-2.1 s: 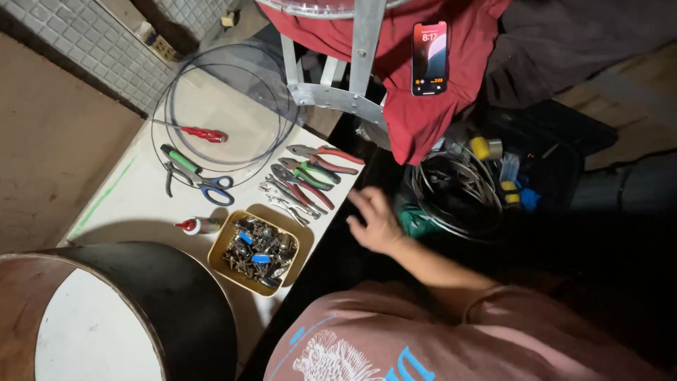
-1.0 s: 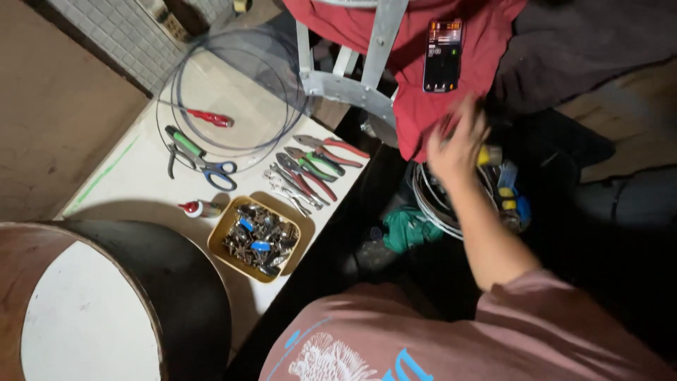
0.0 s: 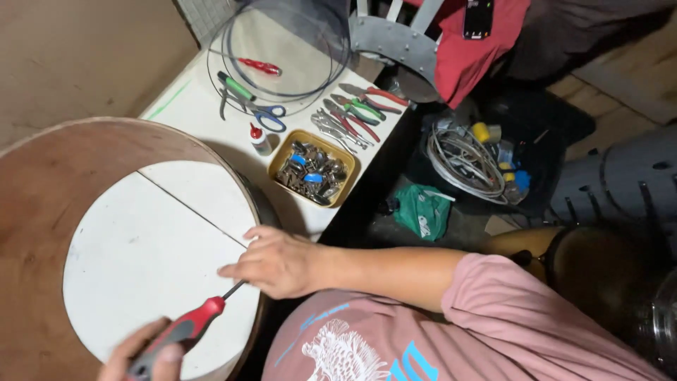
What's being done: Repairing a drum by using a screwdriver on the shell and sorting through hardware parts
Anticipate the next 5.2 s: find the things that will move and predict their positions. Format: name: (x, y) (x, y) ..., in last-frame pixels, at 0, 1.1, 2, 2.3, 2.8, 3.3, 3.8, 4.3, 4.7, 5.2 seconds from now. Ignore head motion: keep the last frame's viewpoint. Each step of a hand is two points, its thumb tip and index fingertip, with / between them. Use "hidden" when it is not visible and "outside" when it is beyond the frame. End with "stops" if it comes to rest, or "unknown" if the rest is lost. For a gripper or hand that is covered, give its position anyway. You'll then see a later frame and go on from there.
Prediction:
wooden drum shell: (122, 259) (122, 289) (102, 303) stops
red and gray screwdriver: (190, 325) (124, 346) (209, 244) (208, 239) (200, 233) (204, 236) (201, 231) (201, 227) (193, 230) (200, 230)
chrome drum lug: hidden hidden (191, 227) (191, 227) (191, 227) (191, 227) (191, 227) (191, 227) (183, 208) (203, 205)
left hand: (180, 347)/(180, 328) (120, 380)/(101, 355) (206, 265)/(196, 249) (208, 262)/(196, 247) (196, 251)/(186, 238) (178, 241)/(184, 241) (163, 237)/(177, 240) (175, 241)/(176, 238) stops
right hand: (244, 279)/(221, 280) (214, 176)/(190, 147) (246, 229)/(251, 180) (249, 226)/(250, 177) (251, 227)/(248, 177) (257, 225)/(252, 176) (253, 229)/(252, 176) (265, 182)/(265, 191) (249, 164)/(240, 172) (253, 172)/(249, 185)

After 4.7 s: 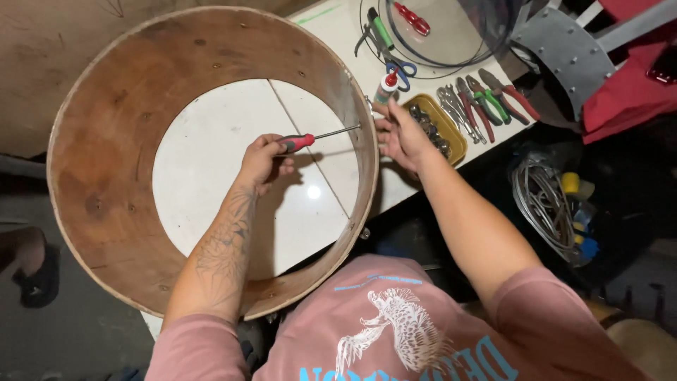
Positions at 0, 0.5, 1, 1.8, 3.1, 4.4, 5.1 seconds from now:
red and gray screwdriver: (307, 141) (306, 145) (307, 146) (293, 166) (344, 167) stops
chrome drum lug: (370, 106) (379, 112) (382, 106) (390, 124) (384, 108) (384, 124) (374, 101)
left hand: (288, 147)/(288, 142) (283, 145)/(280, 141) (278, 140)/(282, 143) (289, 117)/(287, 125) (356, 131)/(358, 130) (353, 129)/(354, 131) (357, 133)/(355, 129)
right hand: (390, 101)/(369, 107) (386, 111)/(370, 123) (388, 108)/(372, 115) (382, 112)/(373, 116) (381, 111)/(372, 107) (381, 128)/(373, 128) (368, 117)/(375, 103)

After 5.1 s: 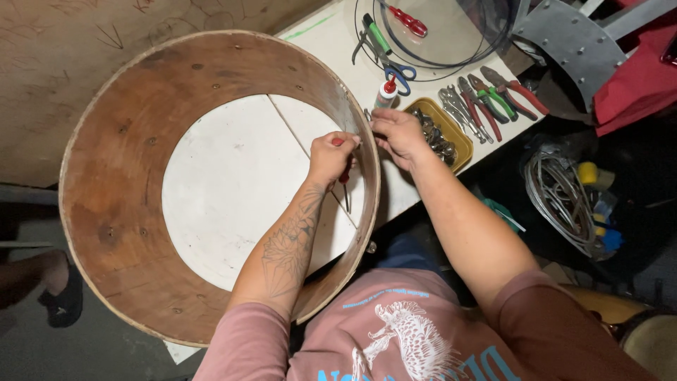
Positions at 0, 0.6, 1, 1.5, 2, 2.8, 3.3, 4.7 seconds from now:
chrome drum lug: (370, 117) (372, 121) (382, 142) (369, 116) (372, 125) (385, 136) stops
right hand: (368, 126)/(375, 111) (367, 126)/(367, 110) (376, 125)/(376, 120) (382, 101)/(370, 108) (376, 127)/(374, 127) (373, 119)/(371, 125) (379, 120)/(374, 120) (382, 141)/(387, 128)

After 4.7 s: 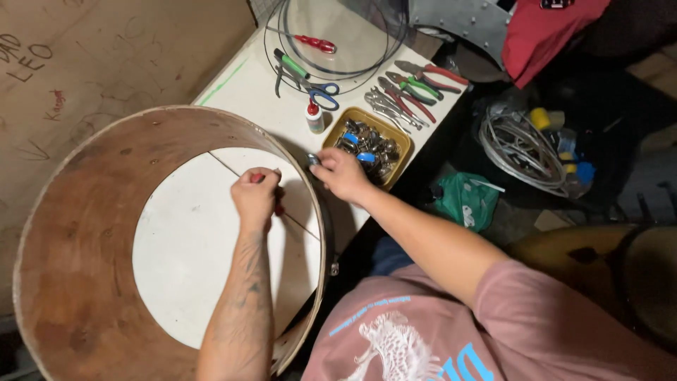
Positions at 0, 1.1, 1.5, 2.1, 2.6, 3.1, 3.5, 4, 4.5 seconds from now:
wooden drum shell: (172, 254) (165, 231) (165, 237) stops
red and gray screwdriver: (277, 206) (147, 335) (159, 275) (241, 188) (243, 183) (254, 185) (255, 186) (256, 182) (251, 180)
chrome drum lug: (334, 268) hidden hidden (309, 150) (309, 149) (315, 147) (316, 148) (330, 170) (317, 163)
left hand: (280, 169)/(275, 174) (132, 312)/(145, 317) (134, 247)/(146, 263) (185, 179)/(214, 196) (190, 178)/(218, 193) (238, 197)/(231, 186) (230, 190)/(234, 191) (225, 181)/(233, 186) (226, 188)/(226, 183)
right hand: (313, 167)/(316, 153) (284, 164)/(265, 129) (280, 114)/(278, 94) (313, 153)/(303, 139) (314, 154)/(304, 139) (321, 153)/(311, 137) (324, 157)/(310, 141) (329, 169)/(321, 164) (316, 149)/(311, 155)

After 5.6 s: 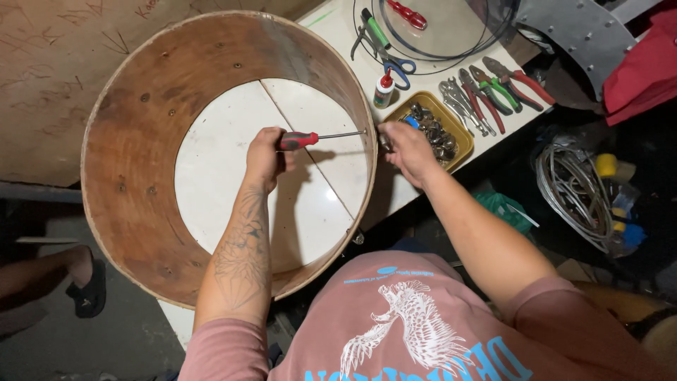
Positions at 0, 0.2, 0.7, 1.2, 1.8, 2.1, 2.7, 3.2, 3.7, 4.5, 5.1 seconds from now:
red and gray screwdriver: (310, 139) (310, 136) (311, 137) (311, 139) (310, 135) (305, 142) (305, 132) (304, 125) (325, 144) (349, 158) (346, 162)
chrome drum lug: (384, 141) (382, 130) (382, 131) (383, 132) (389, 140) (389, 144) (376, 114) (383, 130) (380, 125) (369, 125) (372, 110)
left hand: (279, 128)/(284, 133) (280, 130)/(285, 133) (282, 133)/(285, 132) (283, 135)/(283, 134) (279, 128)/(287, 132) (271, 126)/(284, 135) (280, 130)/(278, 128) (269, 106)/(276, 121) (339, 127)/(340, 118) (356, 124)/(361, 128) (353, 130)/(357, 129)
right hand: (386, 125)/(382, 122) (384, 141)/(385, 123) (381, 142)/(383, 120) (381, 137)/(382, 122) (383, 129)/(382, 119) (379, 131)/(378, 117) (383, 127)/(380, 101) (378, 141)/(376, 117) (380, 131)/(381, 116) (370, 131)/(370, 115) (373, 117)/(377, 91)

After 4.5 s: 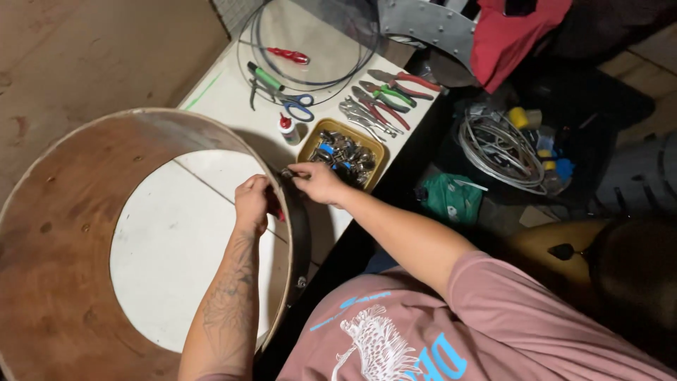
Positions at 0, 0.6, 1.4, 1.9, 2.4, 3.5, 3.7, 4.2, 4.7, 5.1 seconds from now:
red and gray screwdriver: (278, 213) (279, 215) (280, 219) (278, 217) (277, 219) (273, 218) (275, 219) (274, 222) (255, 223) hidden
chrome drum lug: (289, 174) (282, 163) (286, 168) (284, 169) (291, 171) (290, 177) (291, 171) (274, 159) (280, 157) (346, 157)
left hand: (273, 180)/(280, 182) (275, 184)/(279, 182) (275, 180)/(282, 186) (271, 182)/(277, 182) (272, 179)/(278, 182) (273, 177)/(277, 182) (272, 177)/(280, 185) (271, 178)/(279, 186) (253, 187)/(256, 192) (285, 165)/(277, 164)
right hand: (291, 179)/(286, 164) (286, 169)/(281, 144) (286, 179)/(280, 166) (283, 167)/(280, 162) (295, 178)/(290, 162) (298, 183)/(292, 168) (296, 183)/(287, 162) (280, 166)/(277, 149) (282, 165)/(276, 143) (340, 151)/(345, 135)

